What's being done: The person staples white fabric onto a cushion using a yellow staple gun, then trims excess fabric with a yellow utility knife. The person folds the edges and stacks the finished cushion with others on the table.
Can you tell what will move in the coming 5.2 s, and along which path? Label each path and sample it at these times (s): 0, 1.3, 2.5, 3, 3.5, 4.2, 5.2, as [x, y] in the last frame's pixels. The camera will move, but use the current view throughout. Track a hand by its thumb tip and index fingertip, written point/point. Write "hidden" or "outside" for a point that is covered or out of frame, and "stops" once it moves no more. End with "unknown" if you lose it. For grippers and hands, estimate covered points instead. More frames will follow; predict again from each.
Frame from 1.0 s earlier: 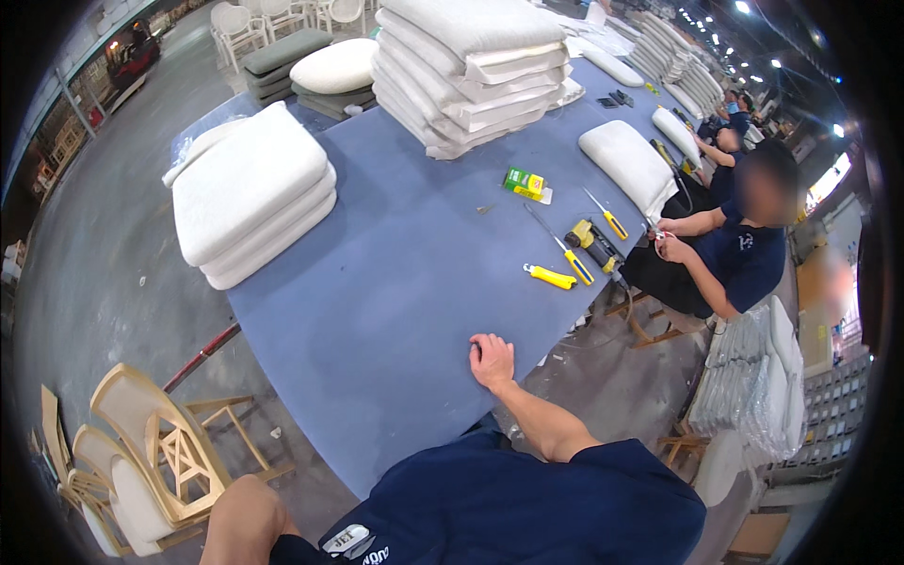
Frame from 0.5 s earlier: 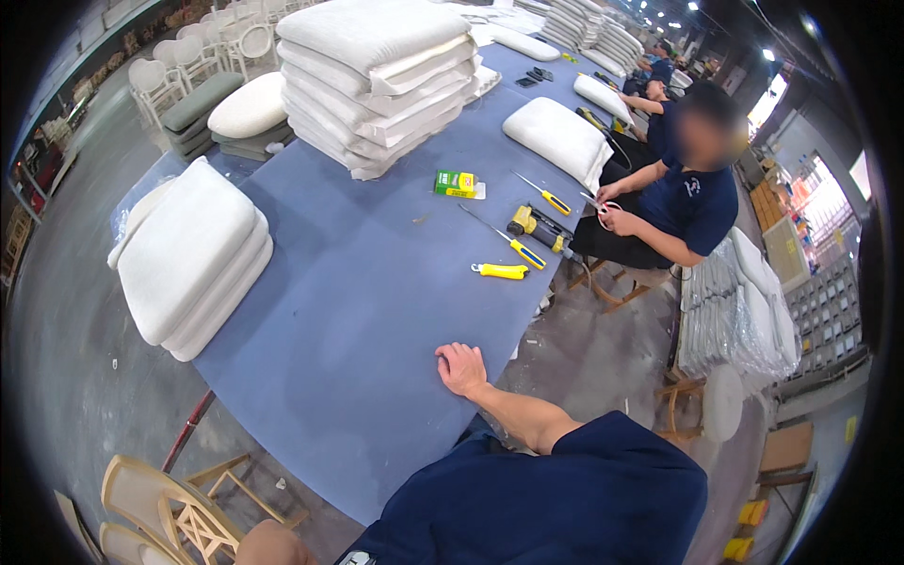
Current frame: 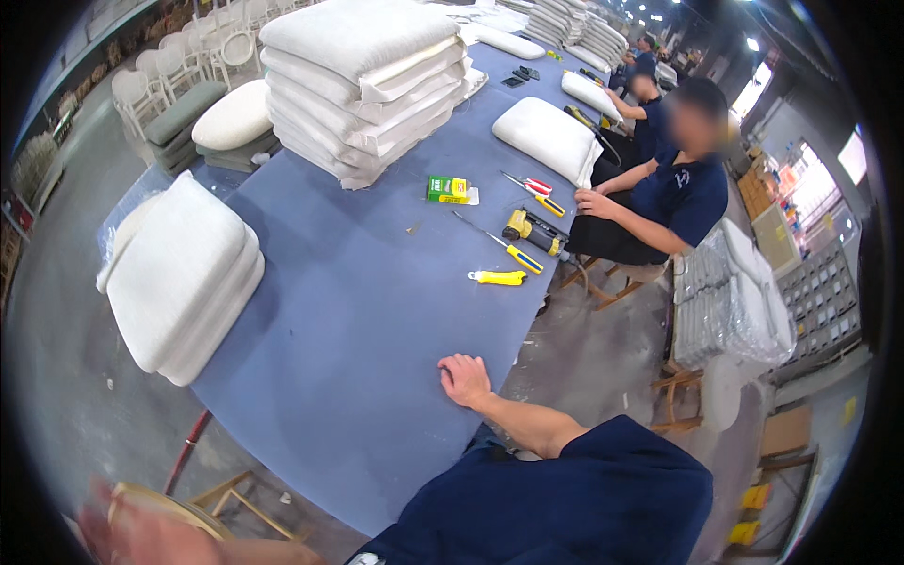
white fabric-covered square cushion: [172, 268] [183, 249] [324, 417] [330, 413] stops
right hand: [446, 372]/[444, 366] [439, 373]/[438, 367] [424, 348]/[423, 340] [434, 349]/[431, 340] [424, 353]/[423, 345] [421, 358]/[420, 349] [413, 360]/[414, 349]

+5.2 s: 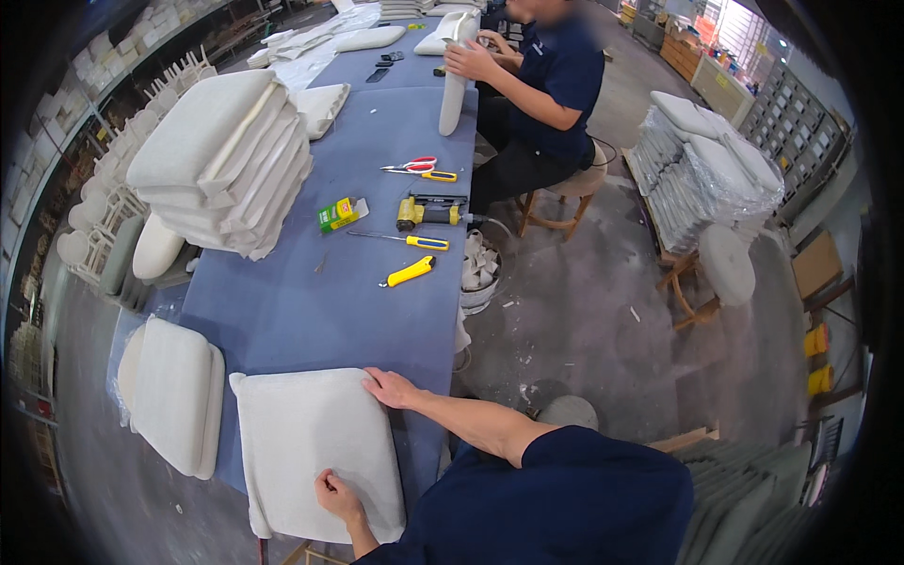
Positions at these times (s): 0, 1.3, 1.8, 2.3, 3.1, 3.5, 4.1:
left hand: [329, 477]/[328, 472] [372, 365]/[363, 348] [566, 292]/[566, 289] [624, 213]/[625, 222] [620, 123]/[614, 127] [630, 58]/[630, 61] [653, 10]/[655, 7]
right hand: [364, 380]/[367, 368] [546, 364]/[539, 362] [626, 312]/[622, 311] [653, 265]/[650, 269] [657, 128]/[653, 131] [634, 98]/[630, 100] [631, 63]/[629, 66]

